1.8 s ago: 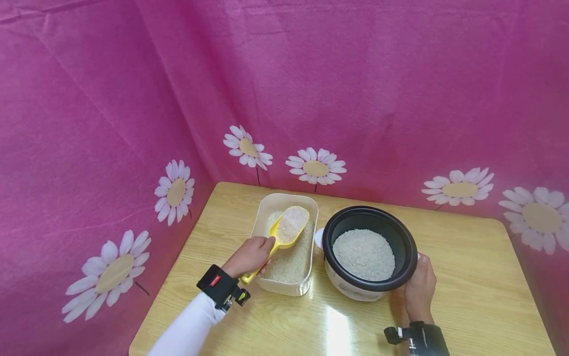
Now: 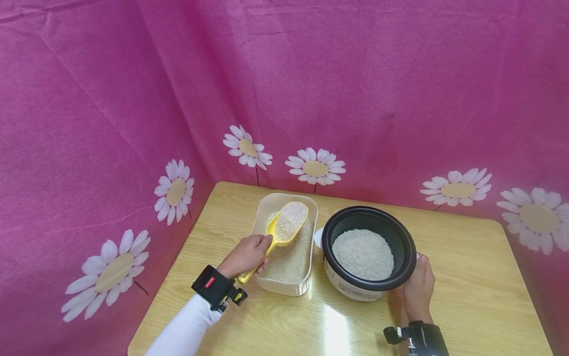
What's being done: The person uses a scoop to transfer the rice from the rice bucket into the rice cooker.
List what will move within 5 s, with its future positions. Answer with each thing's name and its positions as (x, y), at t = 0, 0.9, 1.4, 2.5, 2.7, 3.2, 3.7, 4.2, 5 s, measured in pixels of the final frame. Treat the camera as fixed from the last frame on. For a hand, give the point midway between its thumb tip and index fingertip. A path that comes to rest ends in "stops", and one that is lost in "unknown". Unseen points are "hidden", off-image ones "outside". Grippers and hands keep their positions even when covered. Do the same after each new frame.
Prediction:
yellow plastic scoop: (282, 230) (281, 230) (282, 228) (326, 231) (336, 232) (348, 239) (353, 244) stops
left hand: (275, 244) (274, 243) (276, 242) (313, 244) (322, 245) (332, 249) (336, 252) stops

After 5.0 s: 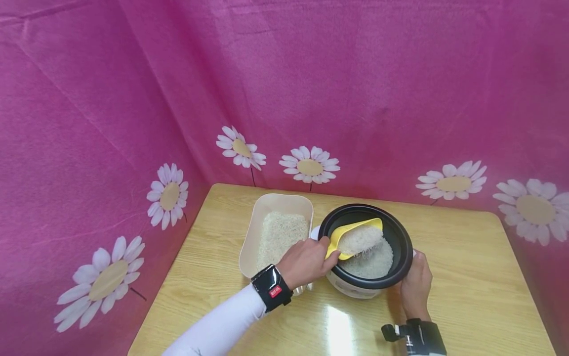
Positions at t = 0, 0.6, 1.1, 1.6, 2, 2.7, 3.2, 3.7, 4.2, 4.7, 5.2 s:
yellow plastic scoop: (347, 242) (343, 234) (341, 228) (341, 223) (342, 221) (338, 224) (325, 224) (292, 211) (268, 228) (266, 241) (261, 252)
left hand: (333, 250) (331, 245) (329, 241) (328, 238) (329, 234) (324, 236) (310, 237) (283, 233) (262, 247) (258, 256) (252, 262)

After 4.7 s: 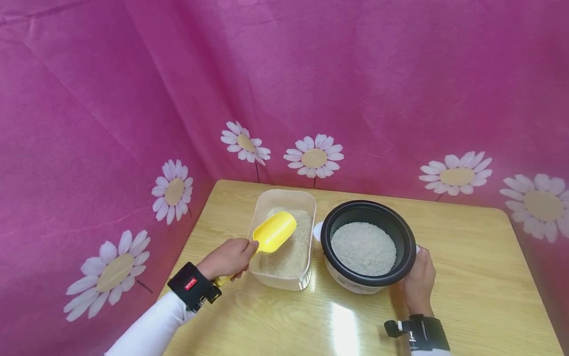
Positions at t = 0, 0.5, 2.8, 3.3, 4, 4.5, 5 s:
yellow plastic scoop: (269, 236) (264, 247) (274, 252) (278, 251) (281, 248) hidden hidden
left hand: (261, 251) (255, 257) (270, 252) (277, 249) (276, 254) unknown

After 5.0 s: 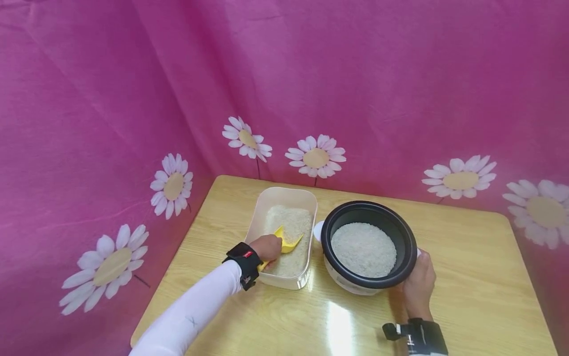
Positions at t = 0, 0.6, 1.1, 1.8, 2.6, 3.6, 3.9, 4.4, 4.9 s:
yellow plastic scoop: hidden (285, 241) (288, 239) (289, 236) (289, 235) (289, 231) (287, 232) (284, 226) (281, 223)

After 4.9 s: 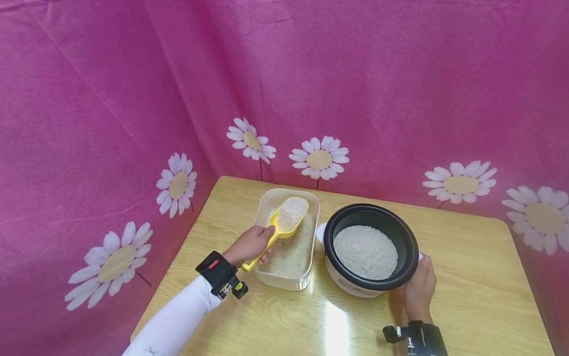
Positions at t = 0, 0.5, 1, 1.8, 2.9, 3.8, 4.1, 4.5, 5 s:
yellow plastic scoop: (284, 223) (286, 222) (300, 225) (330, 222) (340, 222) (343, 221) (344, 219) (346, 216) (348, 213)
left hand: (278, 235) (279, 238) (290, 242) (318, 237) (327, 234) (329, 233) (330, 233) stops

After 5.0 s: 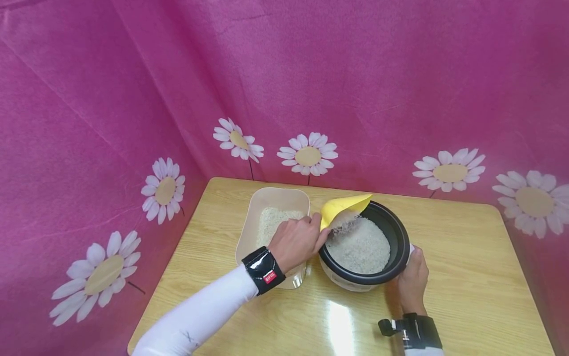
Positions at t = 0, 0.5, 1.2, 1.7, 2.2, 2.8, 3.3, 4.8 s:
yellow plastic scoop: (337, 210) (342, 211) (333, 208) (304, 200) (275, 198) (265, 207) (267, 211) (273, 221)
left hand: (323, 228) (327, 226) (318, 224) (292, 217) (267, 217) (260, 221) (260, 219) (266, 228)

